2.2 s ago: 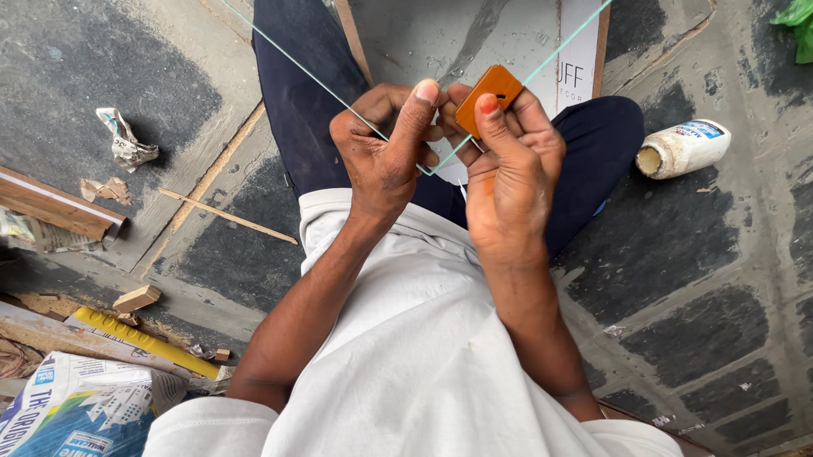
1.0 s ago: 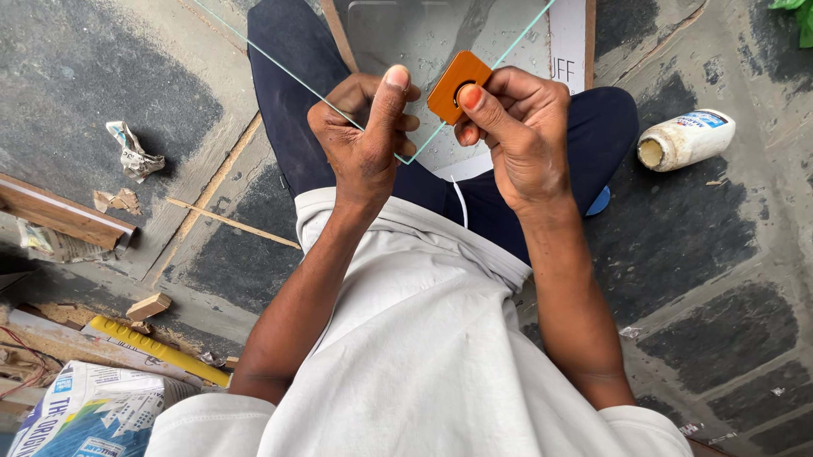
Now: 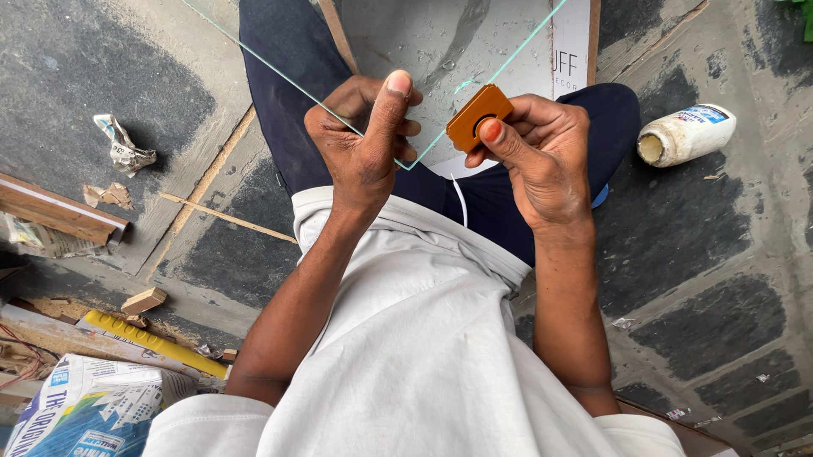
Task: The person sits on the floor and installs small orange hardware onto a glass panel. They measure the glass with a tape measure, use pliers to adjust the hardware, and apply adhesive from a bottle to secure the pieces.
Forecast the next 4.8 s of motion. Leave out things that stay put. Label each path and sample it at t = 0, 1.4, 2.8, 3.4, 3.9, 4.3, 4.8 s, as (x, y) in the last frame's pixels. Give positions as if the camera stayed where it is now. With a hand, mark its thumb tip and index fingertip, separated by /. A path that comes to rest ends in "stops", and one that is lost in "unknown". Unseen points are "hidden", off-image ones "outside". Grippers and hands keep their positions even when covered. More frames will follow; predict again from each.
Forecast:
pliers with pink handles: hidden (512, 253) (562, 84) (558, 89) (567, 91) (572, 103) (569, 83)
left hand: (398, 84)/(410, 106) (265, 29)/(299, 33) (402, 94)/(469, 53) (412, 103)/(473, 58) (422, 104)/(477, 61) stops
right hand: (491, 124)/(484, 122) (492, 260)/(526, 256) (591, 116)/(548, 49) (587, 117)/(541, 51) (597, 113)/(554, 57) (630, 121)/(579, 82) (629, 87)/(552, 41)

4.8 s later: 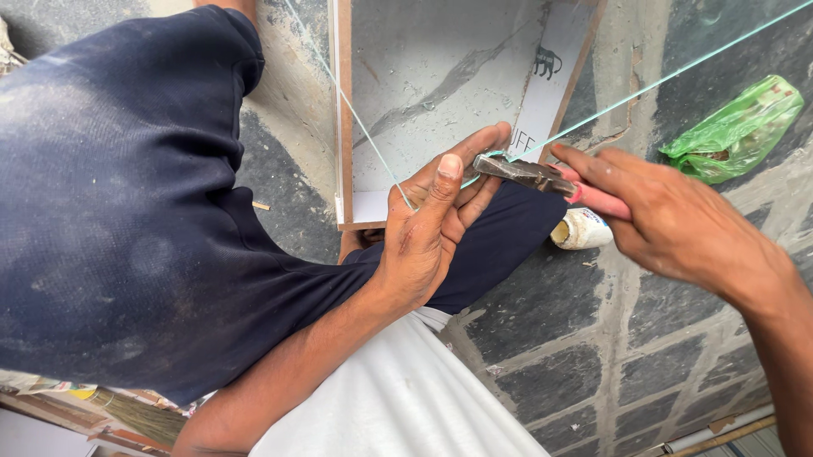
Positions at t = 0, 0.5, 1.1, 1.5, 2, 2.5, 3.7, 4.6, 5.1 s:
pliers with pink handles: (554, 183) (557, 181) (561, 174) (558, 179) (551, 182) (561, 177) (546, 200) (536, 203) (530, 204)
right hand: (598, 205)/(551, 144) (583, 206)/(554, 141) (613, 191)/(566, 137) (599, 204)/(562, 140) (571, 210)/(542, 145) (599, 190)/(563, 143) (575, 230)/(550, 167) (563, 237)/(542, 164) (552, 238)/(542, 176)

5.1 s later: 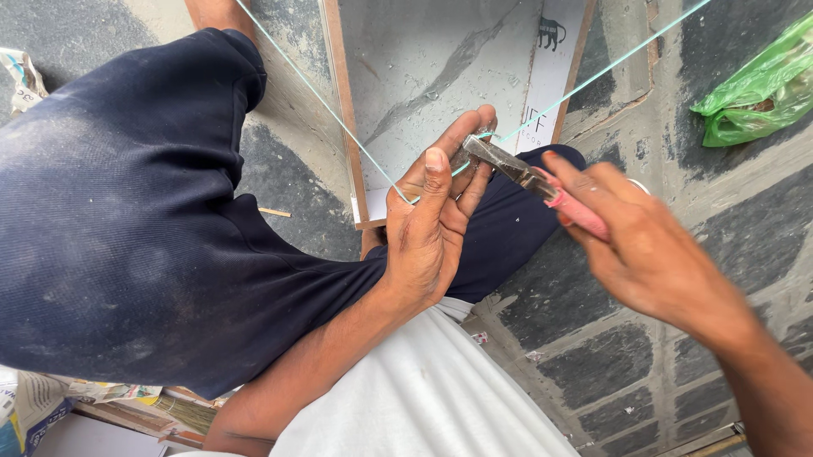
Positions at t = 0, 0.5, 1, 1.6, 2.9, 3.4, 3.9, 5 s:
pliers with pink handles: (536, 185) (534, 192) (529, 196) (520, 195) (432, 190) (417, 191) (423, 191) (448, 144)
left hand: (435, 157)/(476, 119) (432, 157)/(474, 121) (432, 156)/(473, 120) (438, 160)/(472, 123) (455, 184)/(414, 156) (425, 173)/(409, 135) (428, 164)/(416, 142) (462, 137)/(431, 106)
right hand: (562, 218)/(545, 155) (560, 226)/(537, 157) (554, 234)/(539, 183) (530, 228)/(525, 177) (430, 246)/(432, 206) (567, 197)/(536, 197) (513, 173)/(562, 38) (442, 198)/(445, 170)

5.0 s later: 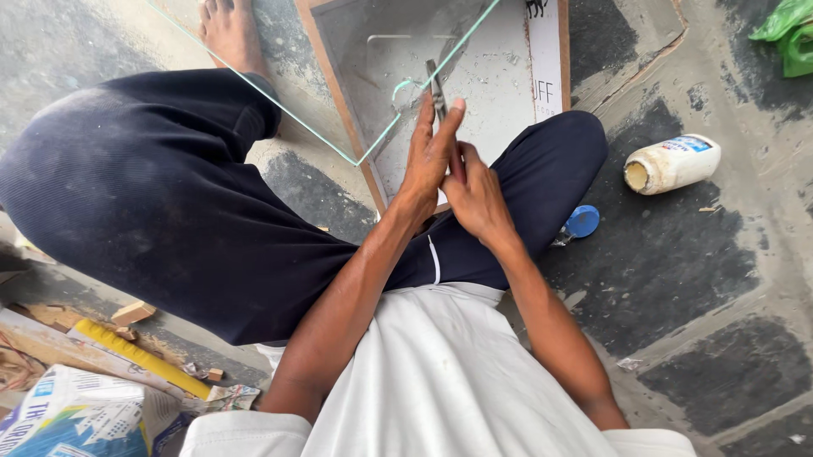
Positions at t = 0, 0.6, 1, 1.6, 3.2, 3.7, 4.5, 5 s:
orange glass hinge plate: hidden hidden hidden hidden (451, 113) hidden hidden (399, 66)
pliers with pink handles: (445, 124) (458, 156) (498, 185) (553, 301) hidden hidden hidden (524, 291)
left hand: (453, 113)/(427, 95) (331, 80)/(314, 80) (378, 68)/(336, 53) (424, 133)/(415, 100) unknown
right hand: (446, 175)/(449, 151) (436, 216)/(431, 155) (448, 245)/(443, 176) (518, 297)/(539, 291) (473, 115)/(471, 113) (457, 106)/(462, 107) (474, 127)/(488, 89) (473, 167)/(482, 121)

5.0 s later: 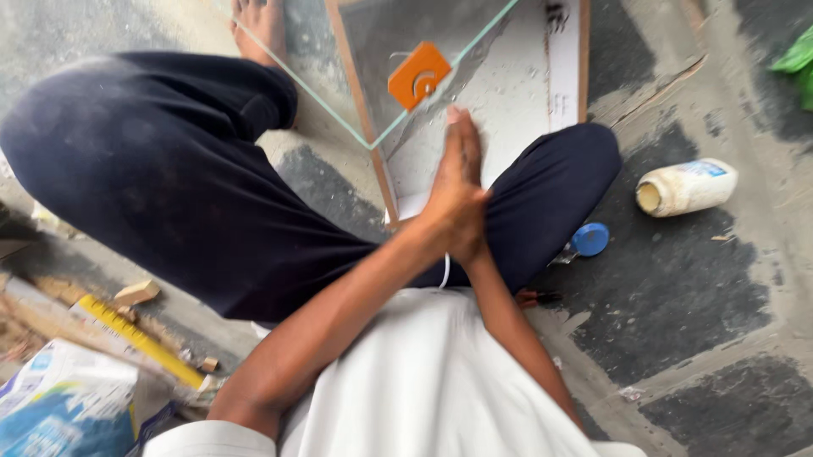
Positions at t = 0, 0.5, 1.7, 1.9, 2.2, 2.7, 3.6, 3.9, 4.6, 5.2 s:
white and purple tape measure: hidden hidden (518, 279) (481, 270) (561, 282) hidden hidden (588, 233) (571, 275) (569, 286)
left hand: (468, 133)/(455, 119) (414, 121)/(412, 121) (486, 243)/(500, 232) (463, 245)/(465, 239) (369, 120)/(341, 100) outside outside unknown
right hand: (473, 170)/(486, 125) (569, 186)/(594, 164) (523, 316)/(539, 290) (470, 298)/(497, 270) (555, 281)/(559, 261) (601, 313)/(601, 314) (564, 224)/(572, 216) (561, 219)/(572, 211) (543, 237)/(559, 233) (531, 244)/(548, 248)

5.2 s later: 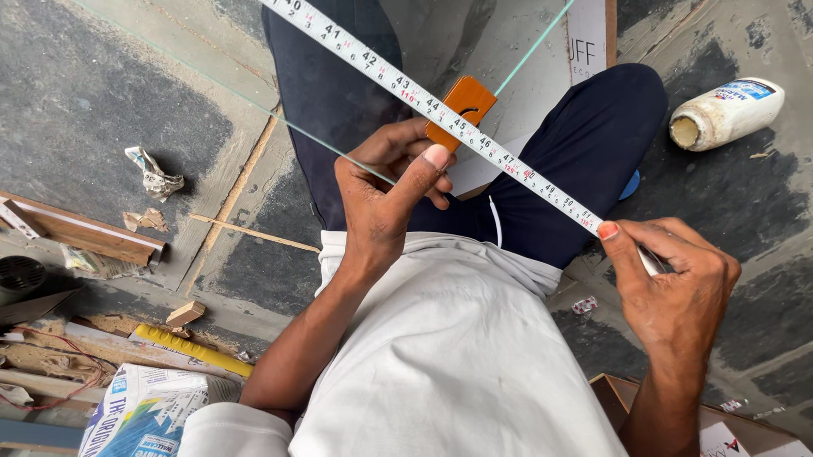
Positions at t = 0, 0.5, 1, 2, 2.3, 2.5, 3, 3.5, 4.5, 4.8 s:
orange glass hinge plate: (461, 112) (459, 107) (456, 110) (526, 203) (502, 200) (493, 200) (540, 157) (529, 146) (590, 169) (600, 176)
white and purple tape measure: (645, 260) (638, 260) (636, 257) (632, 110) (630, 50) (605, 217) (484, 248) (484, 250) hidden hidden
left hand: (433, 150)/(438, 123) (435, 147)/(441, 144) (436, 156)/(442, 158) (506, 200)/(504, 198) (476, 194)/(466, 190) (459, 183)/(452, 178) (501, 139)/(516, 132) (496, 142)/(492, 125) (554, 150)/(542, 153) (568, 156)/(553, 153)

